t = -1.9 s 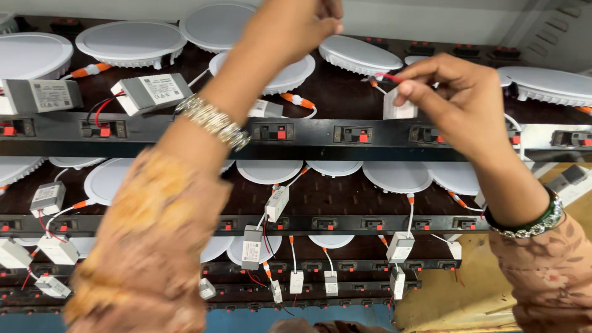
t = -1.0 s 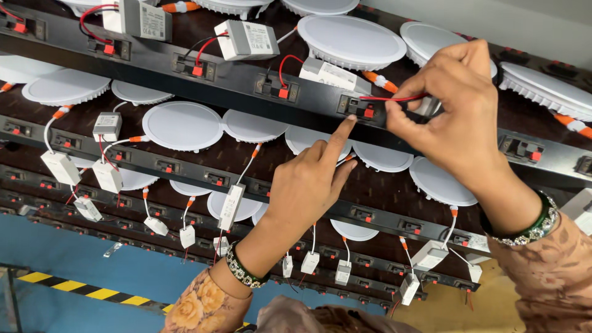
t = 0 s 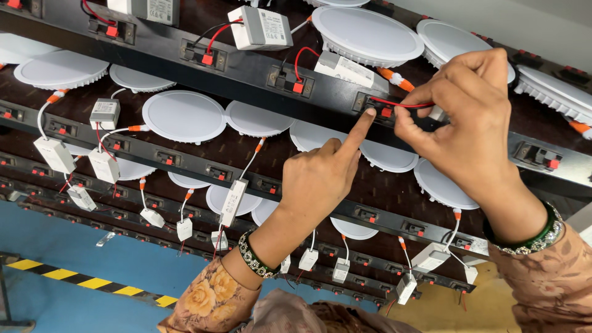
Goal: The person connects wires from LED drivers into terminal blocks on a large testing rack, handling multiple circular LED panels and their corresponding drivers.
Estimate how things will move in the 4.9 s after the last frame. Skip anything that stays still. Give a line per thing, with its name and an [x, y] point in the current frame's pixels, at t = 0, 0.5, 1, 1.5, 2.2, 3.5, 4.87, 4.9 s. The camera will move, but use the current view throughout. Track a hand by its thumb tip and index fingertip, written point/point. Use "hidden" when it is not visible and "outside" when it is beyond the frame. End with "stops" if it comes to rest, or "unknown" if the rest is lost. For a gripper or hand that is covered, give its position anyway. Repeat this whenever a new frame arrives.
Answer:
white and grey LED driver: [438, 113] [444, 106] [443, 92] [451, 92] [449, 91] stops
long white LED driver: hidden hidden hidden hidden hidden [591, 216] [567, 152] [570, 149]
left hand: [356, 152]/[368, 109] [357, 159]/[365, 111] [358, 162]/[355, 116] [370, 159]/[380, 113] [367, 151]/[384, 113] [511, 254]/[510, 246] [458, 162]/[455, 143] [454, 165]/[453, 143]
right hand: [406, 108]/[414, 104] [406, 104]/[414, 94] [422, 127]/[436, 121] [412, 116]/[427, 119] [409, 115]/[419, 116] [536, 253]/[530, 237] [530, 117]/[533, 107] [526, 120]/[530, 111]

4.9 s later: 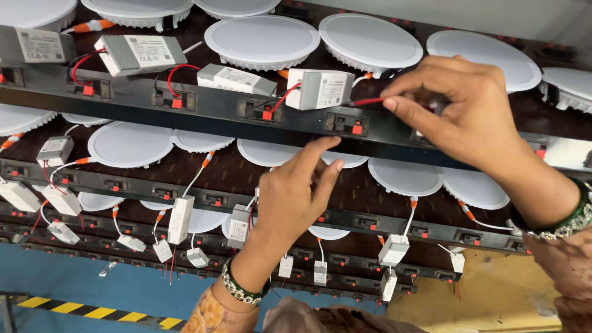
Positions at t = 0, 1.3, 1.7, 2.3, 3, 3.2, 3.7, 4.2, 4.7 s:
long white LED driver: [427, 128] [403, 134] [399, 136] [416, 132] [440, 130] [442, 127] [443, 129] [437, 127] [382, 100]
left hand: [337, 158]/[333, 136] [333, 161]/[339, 128] [334, 163]/[338, 128] [348, 166]/[351, 129] [346, 165]/[356, 131] [345, 166]/[356, 132] [350, 173]/[356, 138] [319, 228]/[327, 205] [313, 241]/[321, 225]
right hand: [393, 103]/[395, 94] [364, 126]/[369, 117] [360, 130]/[366, 121] [390, 121]/[398, 116] [379, 130]/[390, 125] [375, 126]/[386, 121] [372, 136]/[381, 121] [459, 143]/[453, 94] [443, 141]/[444, 85]

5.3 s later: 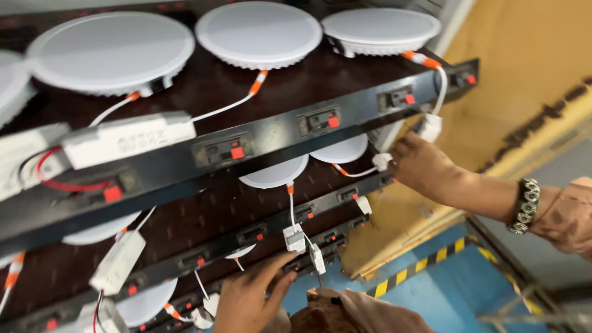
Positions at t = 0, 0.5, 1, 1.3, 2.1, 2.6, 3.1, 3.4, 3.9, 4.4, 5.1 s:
white LED driver: [428, 128] [403, 123] [346, 111] [325, 125] hidden hidden [282, 141] [279, 141] [275, 140] [292, 102] [304, 95]
left hand: [292, 278]/[291, 252] [323, 241]/[305, 210] [205, 161]/[201, 147] [245, 193]/[228, 174] [234, 177]/[218, 163] [215, 182]/[219, 164] [228, 194]/[216, 170] [244, 197]/[226, 176] [247, 185]/[228, 153] [241, 186]/[226, 155] [246, 185]/[238, 162]
right hand: [410, 176]/[400, 169] [347, 128]/[343, 122] [303, 118]/[306, 107] [283, 127]/[293, 118] [256, 141]/[262, 137] [253, 148]/[262, 143] [260, 189]/[256, 182] [298, 212]/[282, 201] [305, 160]/[279, 169] [254, 129]/[256, 123] [252, 148]/[254, 142]

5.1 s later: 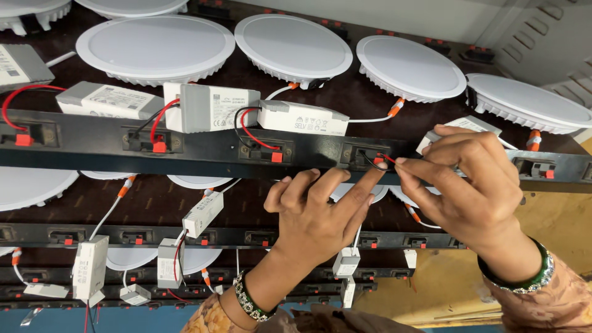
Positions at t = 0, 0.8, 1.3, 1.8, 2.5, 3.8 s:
white LED driver: [458, 134] [462, 129] [492, 126] [498, 139] [378, 97] [353, 93]
round white LED panel: [529, 102] [529, 102] [529, 102] [542, 103] [487, 79] [519, 81]
left hand: [368, 193]/[377, 171] [357, 191]/[376, 172] [371, 201]/[384, 181] [499, 149]/[509, 113] [378, 98]/[388, 83] [338, 282]/[340, 273]
right hand: [397, 163]/[409, 159] [398, 152]/[412, 152] [383, 175]/[396, 160] [552, 137]/[563, 103] [483, 105]/[481, 79] [400, 204]/[411, 183]

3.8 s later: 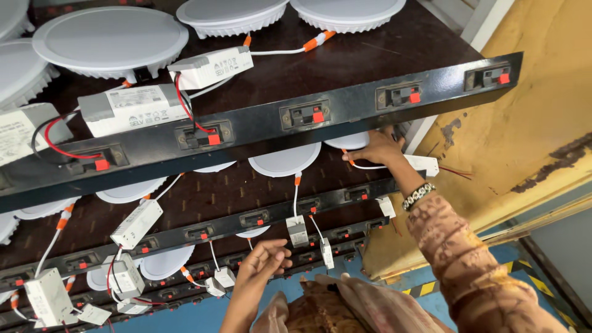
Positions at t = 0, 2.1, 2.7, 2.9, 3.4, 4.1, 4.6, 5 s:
round white LED panel: [348, 9] [348, 9] [348, 9] [348, 9] [348, 9] [350, 7] [342, 22] [331, 33]
round white LED panel: [348, 141] outside outside stops
white LED driver: [421, 166] [340, 22] outside outside outside outside [420, 9] [430, 91]
left hand: [280, 254]/[286, 244] [357, 73]/outside outside outside outside [344, 16]/[349, 13] [299, 55]/[313, 10] [277, 195]/[265, 164]
right hand: [346, 160]/[359, 134] outside outside outside outside outside outside [367, 99]/[371, 97]

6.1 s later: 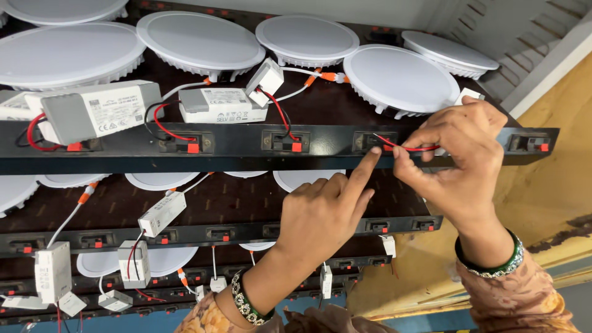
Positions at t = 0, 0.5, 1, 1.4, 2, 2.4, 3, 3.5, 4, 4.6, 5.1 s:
white LED driver: [467, 102] [469, 104] [469, 103] [470, 103] [469, 103] [459, 119] stops
left hand: [370, 193]/[371, 148] [361, 190]/[373, 146] [357, 192]/[371, 146] [357, 193]/[373, 147] [355, 193]/[372, 148] [367, 198]/[373, 148] [374, 191]/[387, 144] [365, 193]/[387, 147] [363, 192]/[387, 146] [263, 234]/[266, 210] [315, 276]/[298, 249]
right hand: [396, 148]/[412, 147] [394, 148]/[409, 146] [395, 147]/[409, 147] [392, 149]/[409, 148] [388, 145]/[405, 145] [441, 137]/[448, 132] [410, 149]/[422, 148] [406, 149]/[420, 148] [402, 147]/[414, 145] [354, 216]/[361, 203] [324, 201]/[324, 173]

